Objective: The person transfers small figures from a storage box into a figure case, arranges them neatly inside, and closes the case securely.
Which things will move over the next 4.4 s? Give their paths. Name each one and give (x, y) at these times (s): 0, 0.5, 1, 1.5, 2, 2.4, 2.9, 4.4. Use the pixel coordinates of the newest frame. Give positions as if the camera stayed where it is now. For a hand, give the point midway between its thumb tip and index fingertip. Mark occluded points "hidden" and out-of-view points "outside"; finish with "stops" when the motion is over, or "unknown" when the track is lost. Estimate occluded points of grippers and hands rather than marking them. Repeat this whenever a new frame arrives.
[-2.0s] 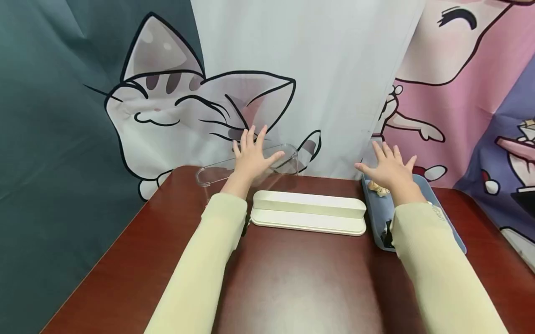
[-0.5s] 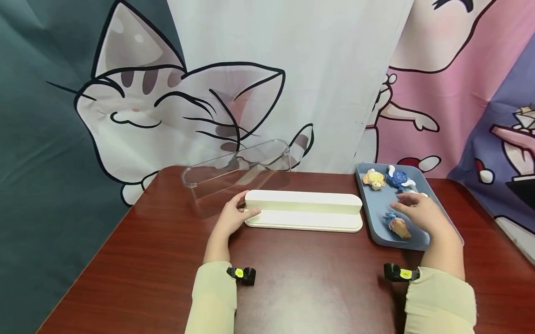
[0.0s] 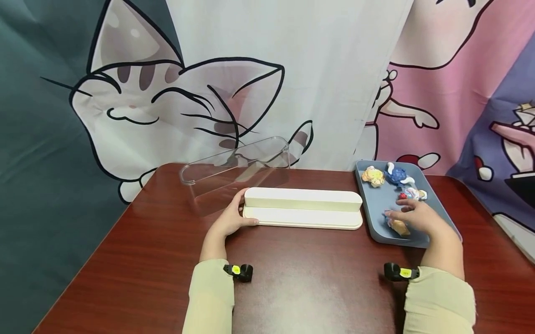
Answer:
blue and pink ice cream cone figure: (396, 224) (395, 220) (393, 218) (393, 216) (398, 210) (399, 206) (396, 198) (363, 180)
right hand: (393, 209) (390, 214) (390, 216) (392, 215) (392, 204) (394, 199) (399, 187) (366, 175)

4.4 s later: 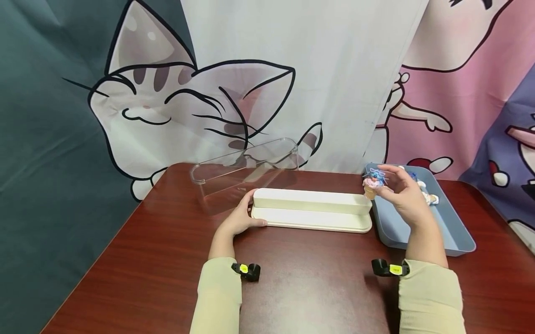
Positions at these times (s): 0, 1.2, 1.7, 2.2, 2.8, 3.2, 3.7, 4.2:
blue and pink ice cream cone figure: (373, 183) (342, 178) (330, 178) (320, 180) (308, 184) (299, 186) (291, 188) (286, 191)
right hand: (377, 178) (345, 173) (333, 173) (323, 176) (310, 181) (300, 182) (291, 184) (285, 188)

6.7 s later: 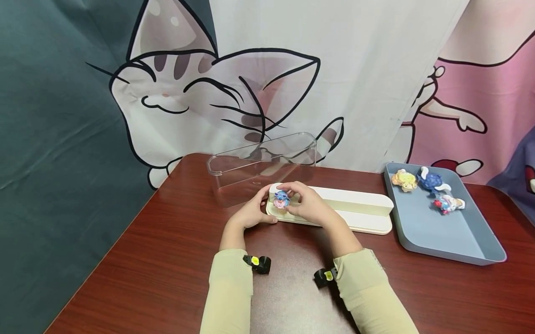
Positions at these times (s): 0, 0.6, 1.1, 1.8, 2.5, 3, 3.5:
right hand: (281, 199) (299, 188) (306, 186) (335, 185) (364, 183) (382, 179) (408, 173)

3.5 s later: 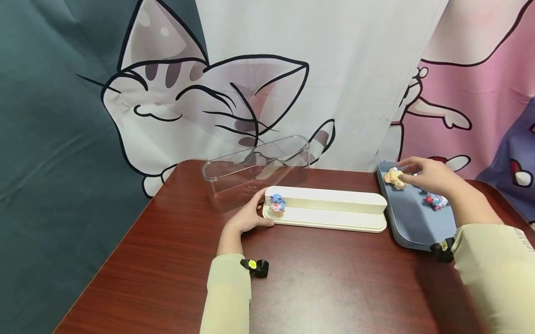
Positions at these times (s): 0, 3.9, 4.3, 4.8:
blue cupcake figure with red topper: (436, 200) (428, 183) (426, 180) (422, 179)
right hand: (398, 172) (428, 185) (425, 180) (420, 180)

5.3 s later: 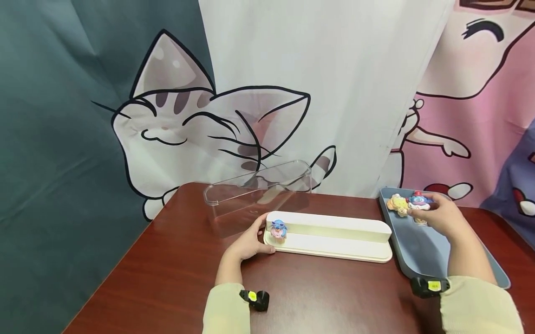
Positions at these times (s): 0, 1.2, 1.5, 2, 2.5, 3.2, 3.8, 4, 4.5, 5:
blue cupcake figure with red topper: (420, 205) (415, 211) (412, 214) (406, 211) (398, 209) (388, 207) (372, 207) (368, 206) (357, 206) (340, 206)
right hand: (415, 205) (415, 209) (412, 211) (404, 210) (396, 212) (382, 207) (367, 206) (362, 206) (352, 206) (336, 207)

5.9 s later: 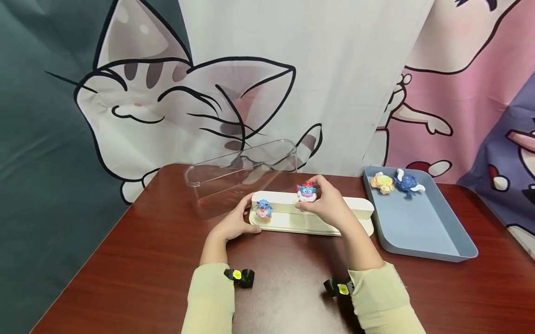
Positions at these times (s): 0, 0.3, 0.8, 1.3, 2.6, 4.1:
blue cupcake figure with red topper: (307, 194) (303, 197) (295, 200) (291, 206) (286, 209) (286, 210)
right hand: (301, 197) (297, 202) (290, 205) (285, 210) (280, 213) (391, 154)

